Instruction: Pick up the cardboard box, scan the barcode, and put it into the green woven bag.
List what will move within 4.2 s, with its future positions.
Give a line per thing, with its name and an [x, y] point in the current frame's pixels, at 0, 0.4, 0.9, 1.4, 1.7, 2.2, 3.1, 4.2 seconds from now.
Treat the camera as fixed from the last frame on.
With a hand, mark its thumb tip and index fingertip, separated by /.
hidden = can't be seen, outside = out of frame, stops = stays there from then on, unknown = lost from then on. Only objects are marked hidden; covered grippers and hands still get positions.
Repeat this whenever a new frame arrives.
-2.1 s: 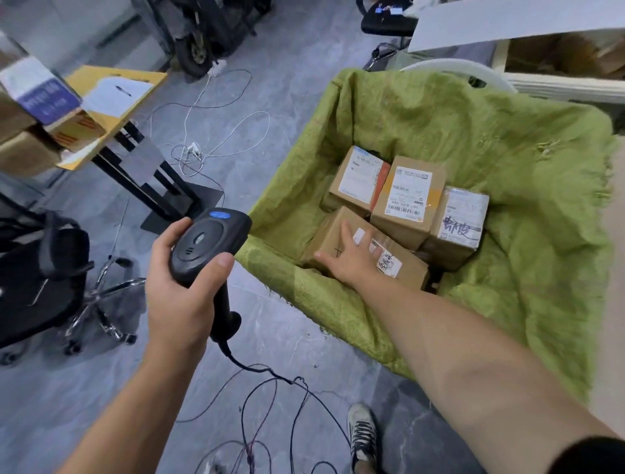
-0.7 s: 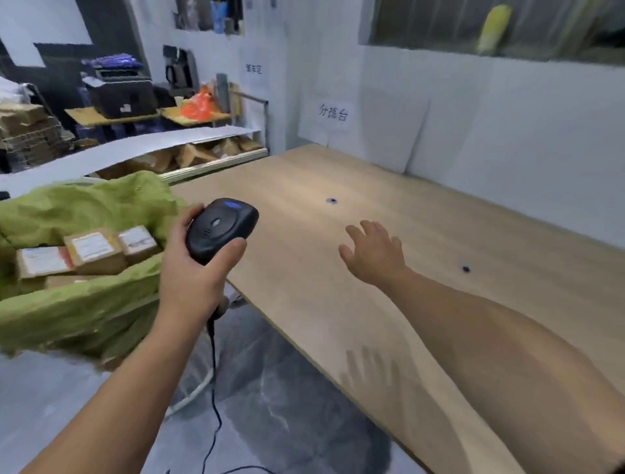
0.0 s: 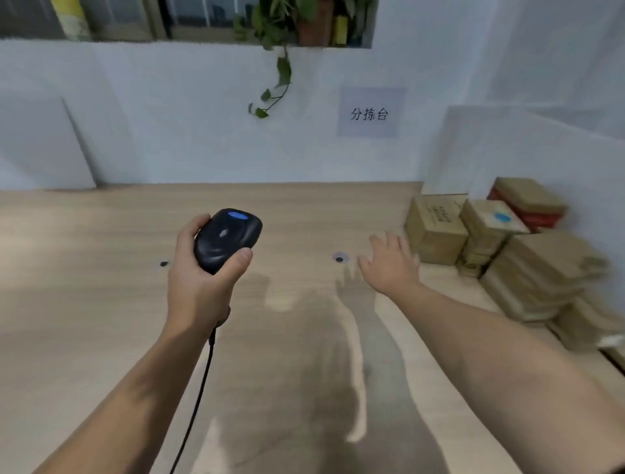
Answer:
black barcode scanner: [227, 238] [356, 211] [359, 205] [342, 216] [334, 222] [311, 254] [291, 268] [300, 291]
long cardboard box with printed text: [436, 229] [436, 229] [436, 229] [426, 227] [396, 244] [376, 277] [371, 302] [332, 299]
left hand: [246, 251]/[213, 218] [372, 222]/[345, 195] [373, 214]/[349, 195] [351, 228]/[338, 206] [345, 233]/[329, 212] [320, 266]/[303, 241] [309, 281]/[277, 254] [318, 313]/[295, 272]
right hand: [362, 255]/[371, 238] [438, 238]/[447, 230] [420, 223]/[433, 217] [414, 232]/[421, 222] [389, 256]/[397, 245] [383, 282]/[387, 258] [359, 313]/[363, 276] [358, 319]/[349, 273]

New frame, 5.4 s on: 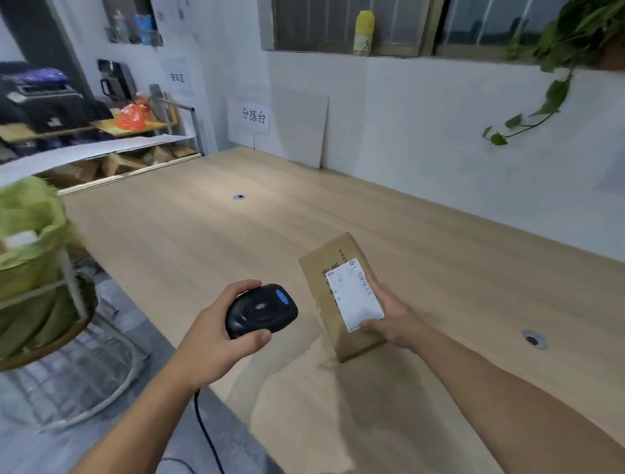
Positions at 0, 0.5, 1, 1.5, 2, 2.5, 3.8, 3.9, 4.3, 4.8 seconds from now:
black barcode scanner: [262, 310] outside outside outside outside outside outside outside outside outside
long cardboard box with printed text: [344, 295] [82, 235] outside outside outside outside outside outside outside outside
left hand: [271, 339]/[264, 287] [27, 304]/outside outside outside outside outside outside outside outside outside
right hand: [360, 326]/[363, 270] [151, 282]/[162, 237] [29, 242]/[47, 195] outside/[6, 168] outside outside outside outside outside outside

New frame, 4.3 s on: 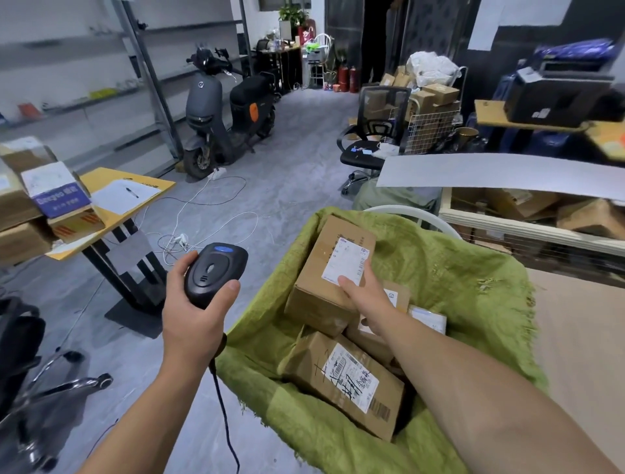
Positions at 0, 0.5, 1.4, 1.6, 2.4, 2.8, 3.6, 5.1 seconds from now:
black barcode scanner: [215, 273] [227, 301] hidden hidden hidden hidden hidden hidden
left hand: [234, 285]/[200, 253] [243, 328]/[222, 274] unknown
right hand: [338, 273]/[366, 256] [395, 316]/[413, 298] unknown

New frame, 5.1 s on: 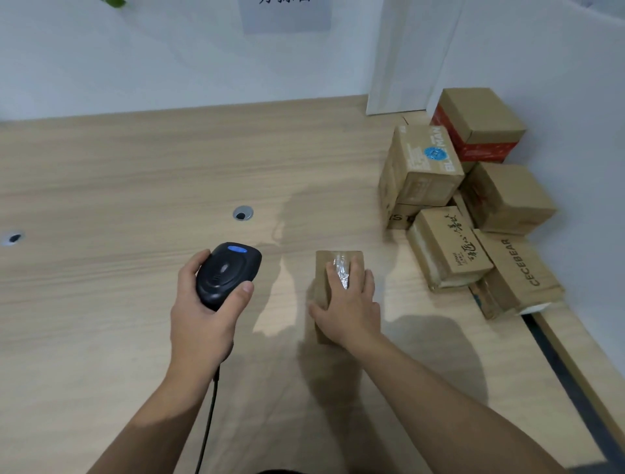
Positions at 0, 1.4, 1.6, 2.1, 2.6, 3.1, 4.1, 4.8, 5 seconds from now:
black barcode scanner: [228, 273] [271, 295] [269, 299] [199, 335] outside hidden hidden hidden hidden
small plain cardboard box with white label: [339, 288] [359, 255] [359, 255] [332, 253] [125, 320] outside hidden hidden hidden
left hand: [248, 288]/[213, 254] [286, 313]/[269, 275] [283, 318]/[266, 279] [210, 358]/[201, 308] outside unknown
right hand: [308, 299]/[330, 259] [347, 282]/[392, 239] [348, 280]/[392, 241] [321, 280]/[361, 231] [126, 353]/[144, 277] outside unknown

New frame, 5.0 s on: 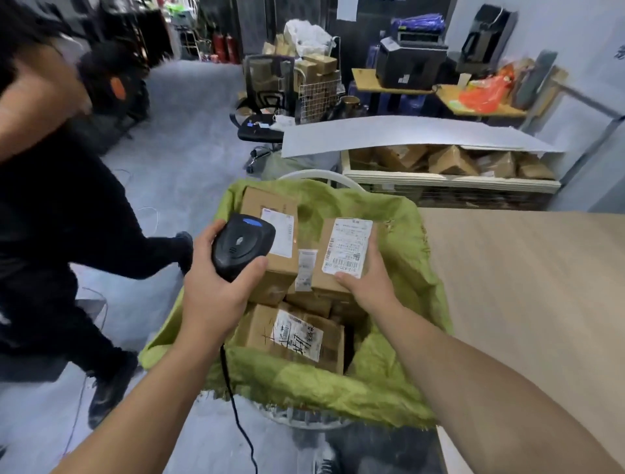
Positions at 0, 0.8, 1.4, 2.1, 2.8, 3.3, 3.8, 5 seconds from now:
black barcode scanner: [242, 244] [260, 220] [263, 232] [271, 239] [263, 243] [310, 322] outside hidden
small plain cardboard box with white label: [345, 256] [347, 243] [365, 294] [372, 331] [361, 332] [358, 334] [358, 334] hidden
left hand: [264, 260]/[228, 223] [275, 229]/[251, 206] [280, 245]/[256, 214] [286, 251]/[263, 222] [278, 258]/[253, 224] [329, 354]/[310, 287] unknown
right hand: [336, 278]/[374, 226] [343, 258]/[364, 223] [361, 312]/[385, 266] [370, 350]/[385, 299] [361, 328]/[377, 297] [448, 367]/[467, 332] outside unknown

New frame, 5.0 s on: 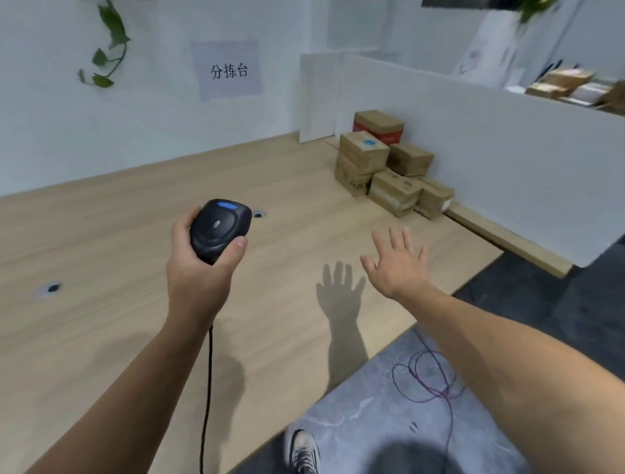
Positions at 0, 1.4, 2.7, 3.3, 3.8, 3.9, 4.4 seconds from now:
black barcode scanner: [219, 228] [352, 168] [357, 192] [371, 187] [363, 200] [356, 205] [272, 271]
small cardboard box with calligraphy: [394, 192] [398, 171] [382, 202] [381, 184] [365, 192] [359, 195] [292, 236]
left hand: [242, 238]/[204, 209] [367, 168]/[337, 163] [371, 194]/[344, 186] [386, 192]/[359, 180] [379, 205]/[350, 192] [374, 211]/[344, 197] [297, 276]/[254, 261]
right hand: [365, 253]/[376, 229] [391, 192]/[388, 176] [378, 222]/[370, 203] [378, 212]/[356, 182] [366, 218]/[337, 188] [360, 220]/[331, 190] [302, 257]/[267, 226]

